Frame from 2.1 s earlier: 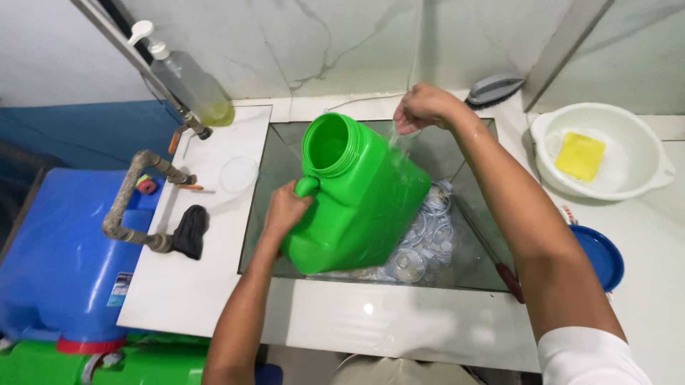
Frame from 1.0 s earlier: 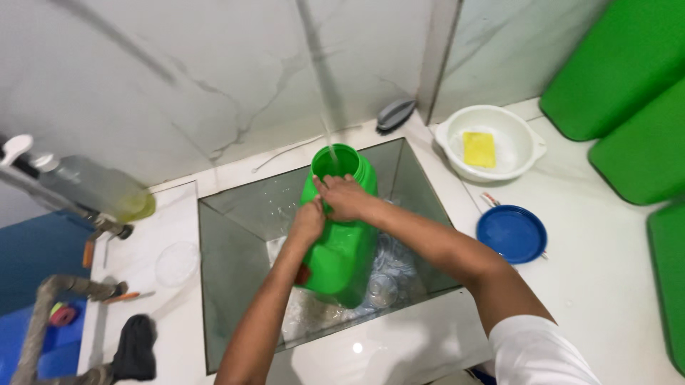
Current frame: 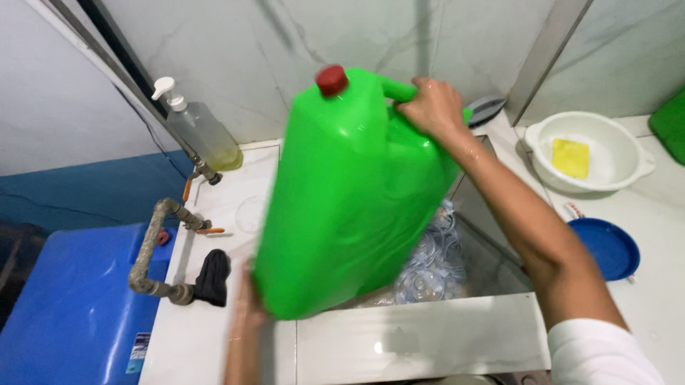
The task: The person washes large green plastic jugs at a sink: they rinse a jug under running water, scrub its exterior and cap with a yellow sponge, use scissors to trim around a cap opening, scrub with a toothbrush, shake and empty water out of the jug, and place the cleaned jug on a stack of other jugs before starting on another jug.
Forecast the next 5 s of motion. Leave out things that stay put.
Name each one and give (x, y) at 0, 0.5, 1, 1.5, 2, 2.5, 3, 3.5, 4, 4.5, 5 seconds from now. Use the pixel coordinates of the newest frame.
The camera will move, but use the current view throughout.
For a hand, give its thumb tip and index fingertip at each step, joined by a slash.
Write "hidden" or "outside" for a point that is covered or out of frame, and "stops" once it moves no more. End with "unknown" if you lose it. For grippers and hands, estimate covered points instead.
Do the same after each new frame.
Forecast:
green plastic jug with small red cap: (353, 198) (336, 195) (331, 190) (336, 191) (347, 174) (412, 172) (442, 150) (418, 160) (411, 164) (345, 153) (395, 221)
left hand: (246, 256)/(265, 252) (219, 249)/(232, 250) (210, 237)/(227, 236) (211, 240)/(226, 239) (217, 214)/(237, 210) (209, 200)/(206, 205) (176, 199)/(176, 206) (183, 206)/(168, 205) (203, 217)/(173, 209) (275, 203)/(288, 190) (394, 196)/(384, 160)
right hand: (394, 99)/(408, 86) (394, 106)/(403, 100) (397, 100)/(412, 97) (397, 105)/(409, 102) (428, 117)/(430, 116) (420, 185)/(405, 186) (417, 192)/(403, 194) (418, 196)/(404, 197) (413, 200)/(399, 201) (376, 192)/(362, 194) (446, 193)/(454, 171)

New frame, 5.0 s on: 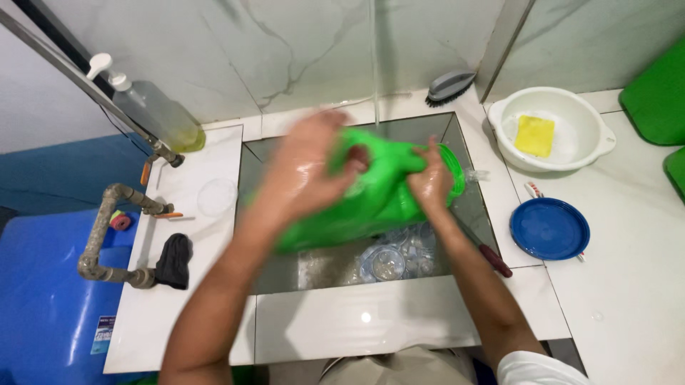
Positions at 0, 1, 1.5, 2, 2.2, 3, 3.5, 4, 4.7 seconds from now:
green plastic jug with small red cap: (359, 198) (275, 211) (294, 190) (290, 197) (282, 194) (283, 201) (281, 211) (308, 224) (343, 228)
gray scrub brush: (449, 88) (446, 93) (423, 101) (398, 109) (387, 113) (382, 113) (411, 104) (438, 96) (456, 92)
left hand: (347, 173)/(336, 134) (187, 253)/(183, 238) (210, 237)/(207, 227) (199, 244)/(197, 231) (198, 239)/(195, 227) (195, 252)/(194, 235) (193, 262)/(190, 247) (248, 251)/(240, 236) (312, 223)/(305, 214)
right hand: (416, 168)/(424, 144) (422, 101)/(425, 86) (372, 166)/(363, 168) (357, 147)/(349, 153) (383, 130)/(368, 134) (380, 120)/(365, 123) (379, 145)/(362, 161) (421, 98)/(418, 84) (518, 239)/(521, 235)

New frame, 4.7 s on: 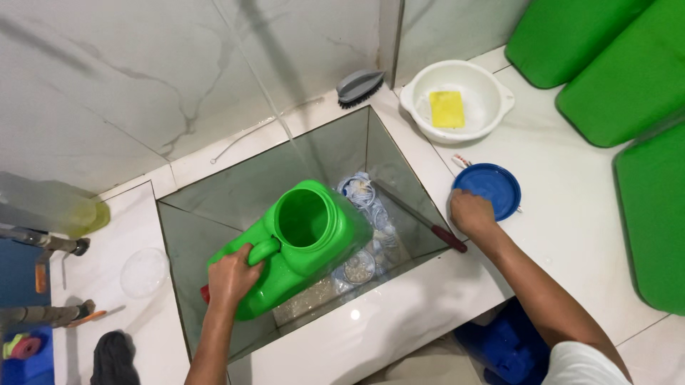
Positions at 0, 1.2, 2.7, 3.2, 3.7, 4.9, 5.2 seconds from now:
green plastic jug with small red cap: (294, 251) (313, 231) (364, 266) outside outside hidden hidden
round blue lid: (488, 191) (372, 168) (615, 309) hidden hidden hidden hidden
left hand: (260, 258)/(250, 251) (301, 225)/(296, 219) (363, 230)/(348, 204) unknown
right hand: (459, 205)/(461, 200) (397, 139)/(391, 136) (495, 293)/(527, 220) outside outside outside outside

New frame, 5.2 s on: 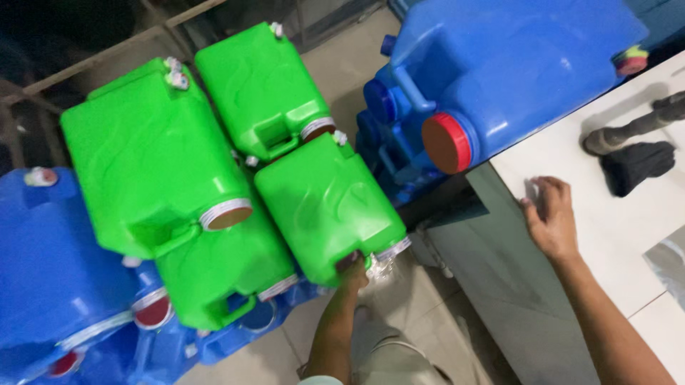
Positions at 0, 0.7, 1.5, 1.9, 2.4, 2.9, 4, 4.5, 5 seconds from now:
green plastic jug with large red lid: (330, 209) (325, 185) outside outside outside outside outside outside outside
large clear plastic cap seal: (394, 250) (400, 170) outside outside outside outside outside outside outside
small clear plastic cap seal: (340, 138) (161, 158) outside (683, 239) (657, 297) (657, 305) (652, 302) (648, 300) (681, 319)
left hand: (365, 270)/(361, 247) (302, 155)/(288, 130) outside outside outside outside outside outside outside
right hand: (525, 201)/(534, 182) (568, 205)/(573, 185) outside outside outside outside outside outside outside

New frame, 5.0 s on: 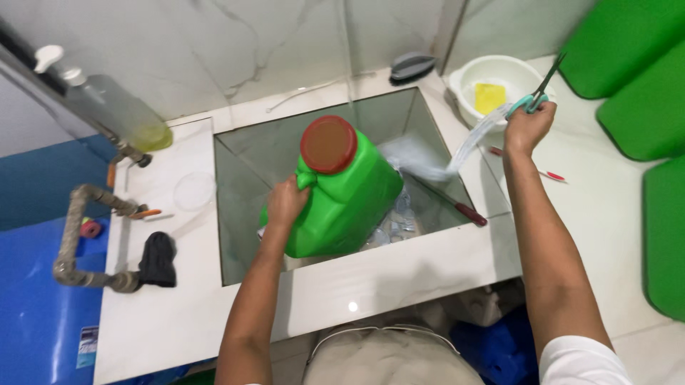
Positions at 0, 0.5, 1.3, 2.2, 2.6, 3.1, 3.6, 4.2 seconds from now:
green plastic jug with large red lid: (337, 198) (322, 186) (332, 181) (327, 183) (324, 183) (323, 180) (328, 182) (341, 207)
teal-handled scissors: (535, 96) (415, 156) (401, 183) (409, 187) (387, 174) (383, 186) (445, 160) (519, 198)
small clear plastic cap seal: (336, 213) (351, 200) (372, 196) (369, 186) (371, 184) (403, 175) (433, 167) hidden
left hand: (311, 184)/(298, 179) (319, 152)/(320, 151) (331, 153)/(330, 152) (324, 149)/(324, 152) (325, 150)/(324, 151) (329, 145)/(331, 149) (330, 149)/(329, 150) (314, 207)/(313, 190)
right hand: (519, 98)/(529, 97) (406, 149)/(408, 164) (390, 186)/(397, 183) (403, 184)/(408, 178) (378, 175)/(382, 167) (395, 195)/(401, 185) (445, 165)/(458, 159) (490, 127)/(495, 122)

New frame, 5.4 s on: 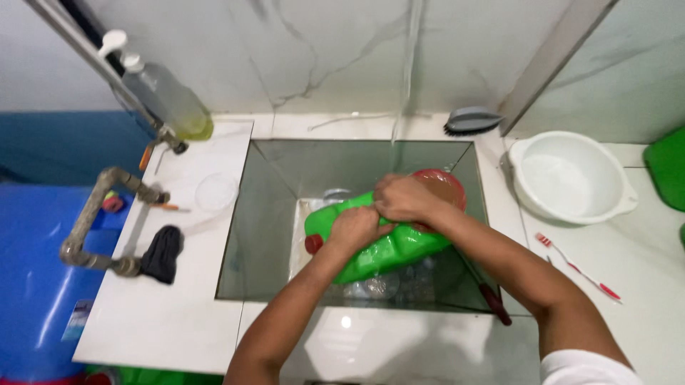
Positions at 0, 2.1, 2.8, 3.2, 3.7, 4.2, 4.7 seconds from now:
green plastic jug with large red lid: (380, 237) (326, 225) (339, 231) (329, 237) (336, 228) (344, 235) (332, 238)
yellow sponge: hidden (393, 231) (356, 187) (383, 186) (363, 173) (332, 164) (407, 208)
left hand: (393, 227)/(371, 219) (285, 206)/(270, 211) (282, 214)/(281, 228) (303, 222)/(295, 228) (312, 202)/(300, 180) (327, 202)/(316, 196) (306, 211)/(296, 210)
right hand: (384, 191)/(390, 190) (380, 225)/(383, 222) (350, 216)/(356, 207) (392, 199)/(388, 201) (348, 187)/(357, 171) (341, 165)/(343, 167) (391, 210)/(399, 206)

